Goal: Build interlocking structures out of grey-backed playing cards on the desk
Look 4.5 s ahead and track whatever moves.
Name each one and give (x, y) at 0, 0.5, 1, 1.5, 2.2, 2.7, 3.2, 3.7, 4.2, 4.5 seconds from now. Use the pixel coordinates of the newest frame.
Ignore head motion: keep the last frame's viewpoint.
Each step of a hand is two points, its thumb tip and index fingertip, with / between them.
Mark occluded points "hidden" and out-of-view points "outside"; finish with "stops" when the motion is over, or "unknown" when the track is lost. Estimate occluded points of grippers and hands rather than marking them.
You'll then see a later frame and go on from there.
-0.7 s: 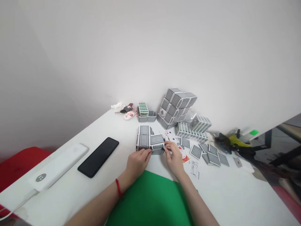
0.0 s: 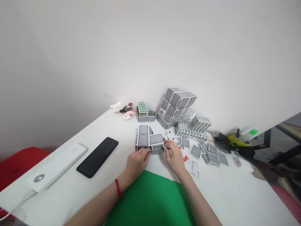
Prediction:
right hand: (166, 148)/(164, 150) (166, 148)/(163, 150) (167, 150)/(162, 149) (166, 151)/(162, 149) (167, 152)/(163, 145) (166, 153)/(161, 147) (161, 152)/(166, 134) (152, 156)/(159, 145) (156, 146)/(159, 145) (154, 145)/(159, 147)

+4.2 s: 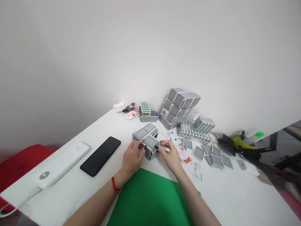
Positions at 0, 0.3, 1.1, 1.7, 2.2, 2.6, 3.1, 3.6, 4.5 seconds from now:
left hand: (143, 149)/(143, 142) (143, 148)/(143, 143) (145, 151)/(144, 141) (147, 154)/(144, 144) (147, 151)/(146, 141) (147, 152)/(146, 142) (145, 151)/(144, 141) (138, 147)/(137, 143) (138, 146)/(141, 139)
right hand: (158, 147)/(162, 146) (157, 146)/(161, 148) (157, 144)/(161, 149) (158, 144)/(162, 148) (159, 144)/(163, 148) (159, 144)/(163, 149) (158, 148)/(158, 150) stops

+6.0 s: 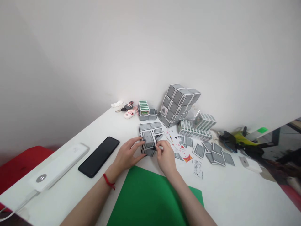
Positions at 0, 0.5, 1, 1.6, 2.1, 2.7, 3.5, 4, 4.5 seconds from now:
right hand: (159, 148)/(156, 148) (160, 147)/(157, 148) (160, 146)/(157, 147) (159, 149)/(156, 149) (157, 149)/(155, 149) (158, 149)/(160, 144) (157, 146)/(160, 139) (159, 136)/(158, 137) (158, 138)/(164, 140)

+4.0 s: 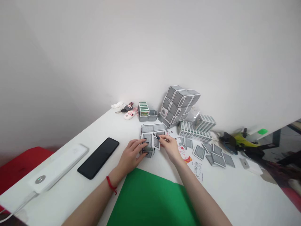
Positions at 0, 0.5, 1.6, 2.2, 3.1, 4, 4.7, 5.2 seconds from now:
small grey playing-card structure: (152, 137) (153, 139) (148, 139) (144, 139) (148, 138) (147, 139) (152, 139) (152, 139)
left hand: (144, 153)/(147, 145) (143, 152)/(146, 146) (138, 154)/(141, 139) (143, 151)/(135, 133) (144, 150)/(144, 135) (143, 149)/(143, 136) stops
right hand: (158, 138)/(158, 138) (158, 139)/(164, 142) (150, 150)/(147, 139) (147, 149)/(139, 139) (148, 148)/(145, 139) (148, 147)/(146, 141) (159, 146)/(164, 128) (158, 148)/(164, 129)

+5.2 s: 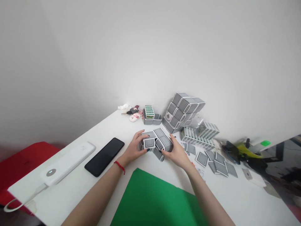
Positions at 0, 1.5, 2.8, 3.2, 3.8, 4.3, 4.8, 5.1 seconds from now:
small grey playing-card structure: (157, 142) (153, 138) (151, 134) (151, 133) stops
left hand: (148, 149)/(149, 137) (154, 147)/(152, 134) (157, 143)/(154, 135) (155, 143)/(152, 135) stops
right hand: (163, 151)/(169, 133) (151, 155)/(165, 136) (150, 157)/(157, 143) (150, 157)/(156, 143) stops

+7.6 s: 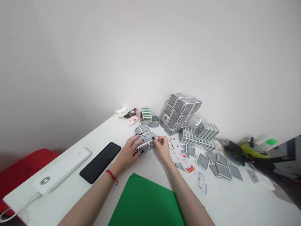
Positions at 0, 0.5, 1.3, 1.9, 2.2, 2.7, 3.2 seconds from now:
right hand: (155, 140)/(160, 140) (157, 142)/(159, 143) (157, 142)/(159, 143) (157, 141)/(159, 144) (155, 140)/(157, 137) (155, 141)/(154, 133) (155, 142)/(153, 135)

